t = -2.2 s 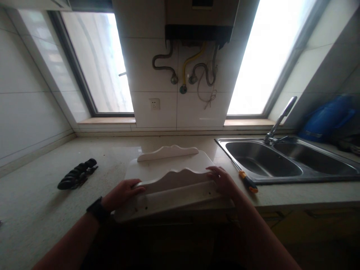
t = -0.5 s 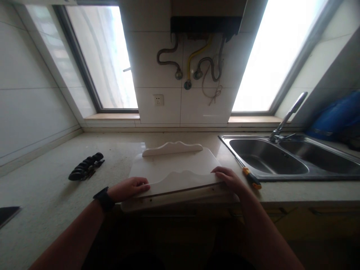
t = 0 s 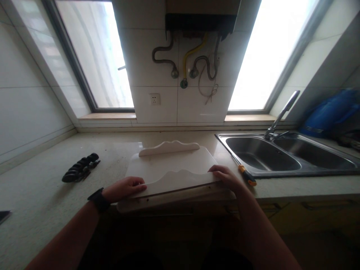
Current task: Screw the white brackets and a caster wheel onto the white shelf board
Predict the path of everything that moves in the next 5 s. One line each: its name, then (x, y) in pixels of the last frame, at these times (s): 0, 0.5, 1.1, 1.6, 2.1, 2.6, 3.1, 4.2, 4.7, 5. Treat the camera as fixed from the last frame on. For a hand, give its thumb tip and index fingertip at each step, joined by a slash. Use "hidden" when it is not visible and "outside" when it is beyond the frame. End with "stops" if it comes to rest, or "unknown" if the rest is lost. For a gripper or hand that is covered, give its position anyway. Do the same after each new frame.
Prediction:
white scalloped bracket: (176, 181) (176, 181) (177, 181) (177, 181) (177, 181) (178, 184) (180, 189) stops
left hand: (147, 187)/(143, 193) (147, 188)/(143, 192) (147, 187)/(143, 192) (147, 187)/(141, 192) (147, 189)/(141, 192) (145, 196)/(140, 192) (143, 203)/(136, 197) stops
right hand: (215, 173)/(210, 173) (215, 174)/(211, 173) (216, 174)/(211, 174) (215, 174)/(210, 174) (214, 174)/(211, 174) (214, 181)/(212, 175) (217, 185)/(214, 180) stops

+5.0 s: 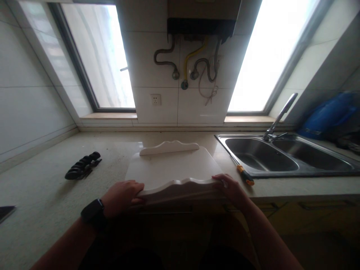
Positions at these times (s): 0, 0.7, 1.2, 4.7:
white shelf board: (173, 168) (172, 174) (170, 180) (165, 169)
white scalloped bracket: (180, 188) (176, 199) (177, 210) hidden
left hand: (143, 200)/(138, 196) (140, 210)/(143, 188) (136, 209)/(145, 193) (149, 143)/(150, 155)
right hand: (215, 184)/(213, 178) (214, 199)/(212, 191) (212, 195)/(209, 192) unknown

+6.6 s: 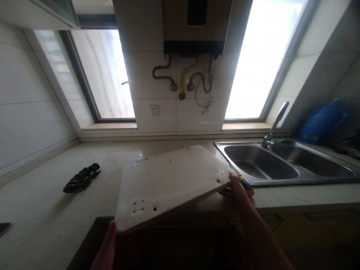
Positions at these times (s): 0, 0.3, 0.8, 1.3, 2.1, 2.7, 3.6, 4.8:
white shelf board: (172, 180) (174, 175) (174, 166) stops
right hand: (228, 174)/(226, 177) (229, 180)/(227, 183) (222, 176)/(221, 177) (218, 174)/(214, 176) (217, 177)/(211, 177) (218, 180)/(210, 182) stops

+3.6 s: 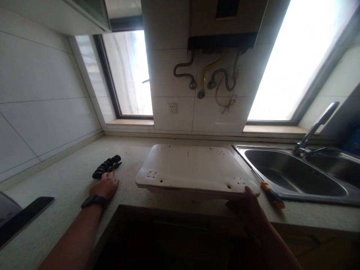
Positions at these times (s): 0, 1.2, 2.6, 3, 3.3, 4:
dark screw: hidden (119, 176) (118, 173) (132, 169) (152, 177) (161, 180)
left hand: (118, 177)/(113, 172) (116, 178)/(114, 173) (117, 174)/(116, 170) (131, 169)/(128, 163) (149, 172)/(148, 167) (159, 176)/(160, 173)
right hand: (241, 188)/(232, 191) (243, 187)/(233, 189) (243, 187)/(232, 189) (242, 189)/(234, 192) (245, 194)/(237, 197) (270, 195)/(274, 196)

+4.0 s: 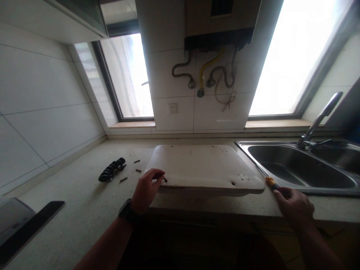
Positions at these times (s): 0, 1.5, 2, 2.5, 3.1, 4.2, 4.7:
orange and black screwdriver: (274, 187) (291, 184) (240, 146) (181, 152) (170, 154) (166, 150) (166, 151)
left hand: (164, 176)/(164, 174) (147, 174)/(150, 169) (149, 180)/(161, 182) (152, 182)/(165, 185) stops
right hand: (275, 190)/(279, 191) (294, 184)/(303, 185) (251, 141)/(256, 130) (187, 146)/(185, 135) (176, 148)/(168, 137) (165, 150)/(169, 143) (161, 151)/(173, 144)

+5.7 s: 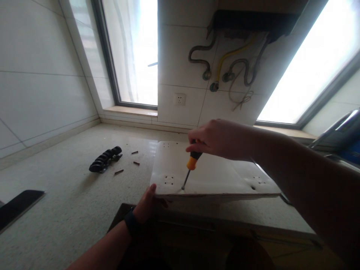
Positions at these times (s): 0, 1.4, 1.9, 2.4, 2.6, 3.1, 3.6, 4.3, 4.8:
right hand: (187, 150)/(196, 149) (200, 160)/(192, 148) (199, 162)/(194, 150) (199, 162)/(198, 151) (189, 160)/(201, 147) (189, 154)/(206, 143) (189, 156)/(203, 144) (202, 156)/(195, 147) (200, 161)/(192, 148)

